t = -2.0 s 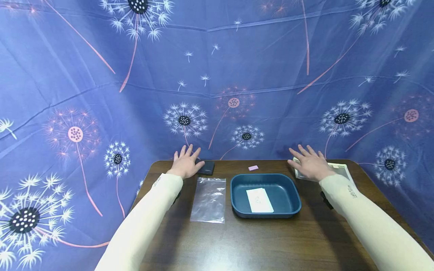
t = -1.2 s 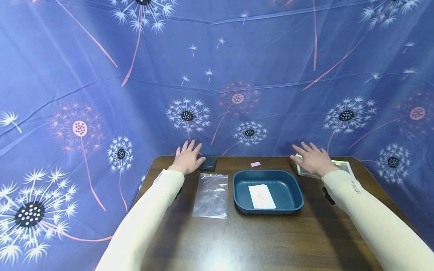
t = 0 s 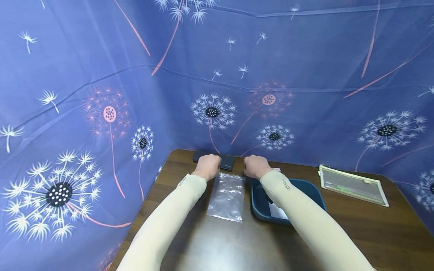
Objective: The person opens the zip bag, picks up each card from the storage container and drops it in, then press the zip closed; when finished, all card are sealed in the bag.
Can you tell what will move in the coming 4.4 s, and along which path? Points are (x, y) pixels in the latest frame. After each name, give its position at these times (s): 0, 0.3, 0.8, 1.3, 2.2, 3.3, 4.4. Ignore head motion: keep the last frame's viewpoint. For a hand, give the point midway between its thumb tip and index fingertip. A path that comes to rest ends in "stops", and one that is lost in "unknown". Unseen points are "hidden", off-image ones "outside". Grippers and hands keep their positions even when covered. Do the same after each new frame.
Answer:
clear plastic zip bag: (227, 197) (227, 197) (226, 198) (224, 199) (229, 188) (238, 182) (238, 181)
left hand: (220, 169) (221, 176) (223, 179) (223, 176) (224, 169) (242, 174) (240, 178)
right hand: (252, 171) (248, 179) (245, 183) (245, 180) (247, 175) (254, 182) (243, 177)

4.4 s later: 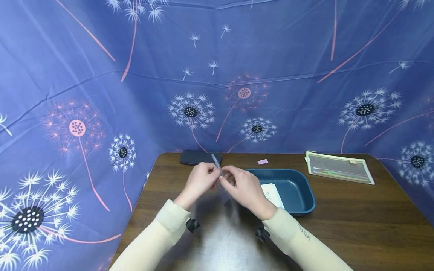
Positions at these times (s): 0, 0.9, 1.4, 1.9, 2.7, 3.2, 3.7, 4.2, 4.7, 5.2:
left hand: (221, 177) (225, 179) (219, 180) (215, 182) (211, 183) (215, 167) (220, 166) (215, 165) (212, 167) (216, 170)
right hand: (224, 175) (230, 176) (237, 177) (246, 174) (252, 171) (243, 173) (239, 174) (240, 176) (237, 182) (241, 179)

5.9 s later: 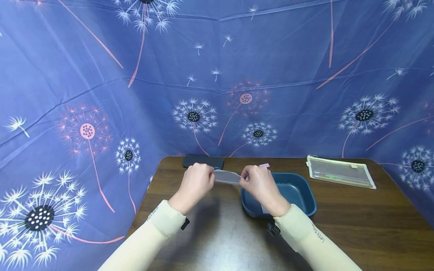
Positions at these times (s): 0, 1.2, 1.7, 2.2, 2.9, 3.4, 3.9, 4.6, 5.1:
white paper card with handwriting: (266, 208) (266, 208) (266, 208) (266, 208) (266, 208) (270, 197) (271, 195) (273, 194) (280, 193)
left hand: (212, 178) (221, 172) stops
right hand: (248, 181) (241, 186) (257, 177) (275, 177) (273, 195) (272, 200) (272, 197) (281, 187) (287, 188)

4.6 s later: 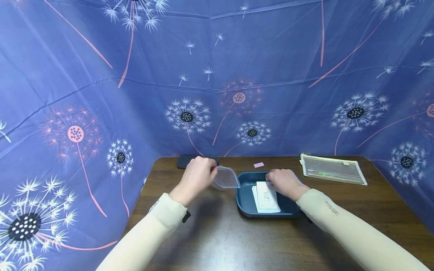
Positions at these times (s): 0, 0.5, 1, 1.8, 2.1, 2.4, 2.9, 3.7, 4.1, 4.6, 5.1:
white paper card with handwriting: (267, 195) (271, 194) (273, 191) (258, 162) (247, 164) (239, 171) (231, 176) (228, 178) stops
right hand: (275, 186) (281, 187) (283, 187) (274, 162) (263, 164) (254, 170) (242, 175) (237, 176) (238, 179) (235, 177) (235, 171)

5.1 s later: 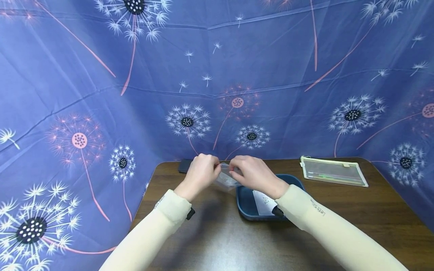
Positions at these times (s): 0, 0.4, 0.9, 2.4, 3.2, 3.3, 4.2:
white paper card with handwriting: (264, 204) (264, 204) (264, 204) (266, 202) (269, 199) (269, 198) (261, 178)
right hand: (235, 174) (250, 168) (265, 175) (270, 201) (277, 193) (277, 192) (273, 176)

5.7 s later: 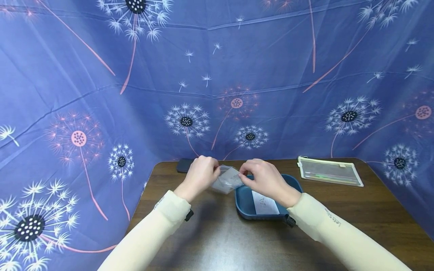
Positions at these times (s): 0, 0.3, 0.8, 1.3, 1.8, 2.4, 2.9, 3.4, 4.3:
white paper card with handwriting: (231, 178) (229, 179) (228, 179) (227, 178) (225, 178) (226, 178) (224, 179) (222, 181) (223, 183)
right hand: (244, 177) (240, 179) (236, 180) (236, 180) (233, 177) (236, 178) (236, 177) (253, 175) (267, 189)

